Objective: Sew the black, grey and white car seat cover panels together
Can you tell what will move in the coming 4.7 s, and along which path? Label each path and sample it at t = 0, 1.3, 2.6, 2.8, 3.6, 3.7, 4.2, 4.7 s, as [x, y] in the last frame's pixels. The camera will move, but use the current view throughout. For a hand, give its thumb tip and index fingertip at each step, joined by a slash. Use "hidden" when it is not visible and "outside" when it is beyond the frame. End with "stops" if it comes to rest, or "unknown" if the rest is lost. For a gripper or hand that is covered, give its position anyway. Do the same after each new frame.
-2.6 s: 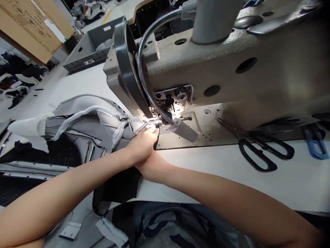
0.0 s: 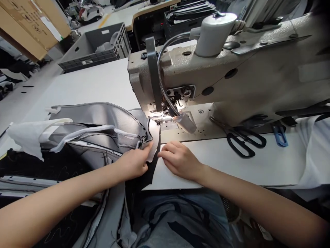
black, grey and white car seat cover: [93, 162] [95, 166] [103, 160] [104, 161] [97, 164] [95, 164] [99, 164] [99, 165]
left hand: [143, 164]/[151, 146] [145, 164]/[154, 142] [154, 134]/[159, 132] [150, 130]/[156, 125] [144, 143]/[152, 136] [146, 142]/[153, 135] [150, 141]/[157, 139] [153, 134]/[158, 133]
right hand: [164, 153]/[158, 155] [150, 183]/[149, 175] [157, 153]/[150, 150] [156, 153]/[149, 151] [156, 152]/[149, 148] [156, 152]/[150, 149] [157, 152]/[152, 149] [161, 147]/[154, 142]

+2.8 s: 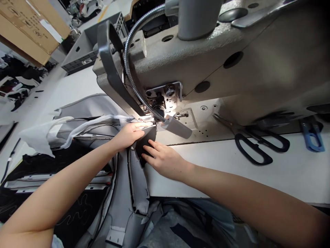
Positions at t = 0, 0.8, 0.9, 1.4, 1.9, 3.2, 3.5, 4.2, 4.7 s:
black, grey and white car seat cover: [93, 169] [86, 172] [85, 172] [89, 171] [89, 173] [94, 173] [89, 175] [95, 164] [97, 163]
left hand: [144, 132]/[151, 126] [138, 146]/[148, 138] [140, 146]/[149, 136] [144, 144]/[153, 141] [148, 137]/[154, 135] [157, 144]/[153, 132] [133, 149]/[146, 132] [141, 141]/[152, 132] [145, 144]/[155, 139]
right hand: [150, 158]/[144, 154] [150, 157]/[143, 152] [150, 157]/[144, 153] [151, 156]/[147, 152] [155, 151]/[149, 146] [154, 212]/[147, 186] unknown

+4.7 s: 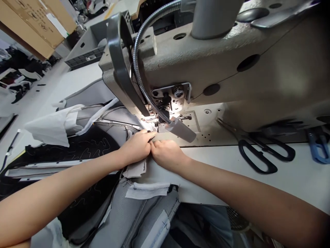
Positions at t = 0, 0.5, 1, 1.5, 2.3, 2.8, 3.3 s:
black, grey and white car seat cover: [95, 162] [96, 165] [96, 162] [94, 164] [94, 167] [65, 167] [74, 179]
left hand: [146, 144]/[156, 140] [149, 143]/[154, 146] [149, 139]/[157, 135] [148, 139]/[156, 128] [143, 141]/[151, 137] [100, 139]/[111, 128] [75, 166]/[73, 159]
right hand: [156, 148]/[154, 148] [155, 150]/[155, 153] [155, 150]/[155, 153] [154, 150]/[155, 151] [153, 154]/[152, 155] [117, 148]/[120, 136] [112, 132]/[110, 121]

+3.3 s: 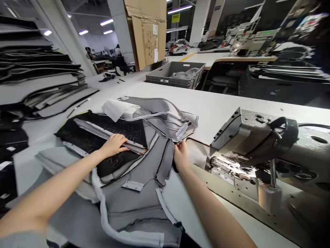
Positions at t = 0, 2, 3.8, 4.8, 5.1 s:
black, grey and white car seat cover: [126, 158] [148, 146] [151, 145] [142, 140] [144, 138]
left hand: [127, 149]/[127, 142] [172, 145]/[177, 138] [153, 147]/[147, 150] [159, 148]/[152, 144] unknown
right hand: [174, 145]/[176, 135] [179, 150]/[179, 148] [185, 142]/[178, 139] [144, 189]/[137, 187] [148, 185]/[141, 184]

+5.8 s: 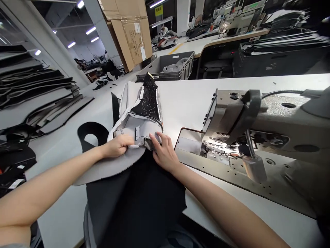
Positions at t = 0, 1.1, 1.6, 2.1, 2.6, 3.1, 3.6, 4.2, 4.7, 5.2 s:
black, grey and white car seat cover: [134, 155] [134, 154] [141, 140] [145, 138] [152, 140] [153, 143] [147, 142] [144, 146] [149, 140] [154, 138]
left hand: [124, 146]/[126, 151] [129, 148]/[142, 141] [147, 135]/[152, 135] [181, 148]/[185, 148] [185, 149]/[186, 151] [178, 145]/[179, 146] [159, 143]/[163, 144] [170, 161]/[175, 160] [183, 142]/[185, 142] [184, 148]/[190, 147]
right hand: [156, 150]/[151, 135] [165, 141]/[163, 138] [157, 151]/[160, 138] [173, 164]/[171, 154] [183, 171]/[174, 164] [186, 157]/[182, 147] [174, 148]/[174, 151] [173, 145]/[173, 147] [178, 194]/[169, 180] [190, 179]/[180, 159]

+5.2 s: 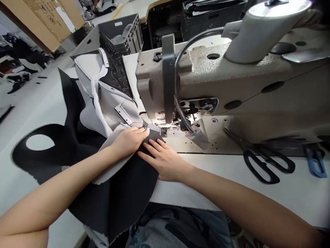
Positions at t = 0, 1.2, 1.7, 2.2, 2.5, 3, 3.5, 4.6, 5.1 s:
black, grey and white car seat cover: [101, 141] [107, 138] [108, 136] [107, 137] [108, 135] [110, 138] [112, 137] [109, 136] [108, 135]
left hand: [142, 137]/[149, 133] [159, 139]/[164, 140] [158, 141]/[160, 142] [156, 142]/[161, 138] [158, 140]/[162, 139] [162, 138]/[164, 140] [162, 137]/[164, 137] [163, 138]/[162, 142] [160, 150]/[165, 138]
right hand: [154, 167]/[140, 151] [159, 152]/[153, 148] [169, 143]/[163, 134] [170, 144]/[164, 135] [167, 158]/[160, 156] [168, 154]/[162, 152] [173, 151]/[164, 151] [173, 151]/[164, 152] [170, 174]/[159, 170]

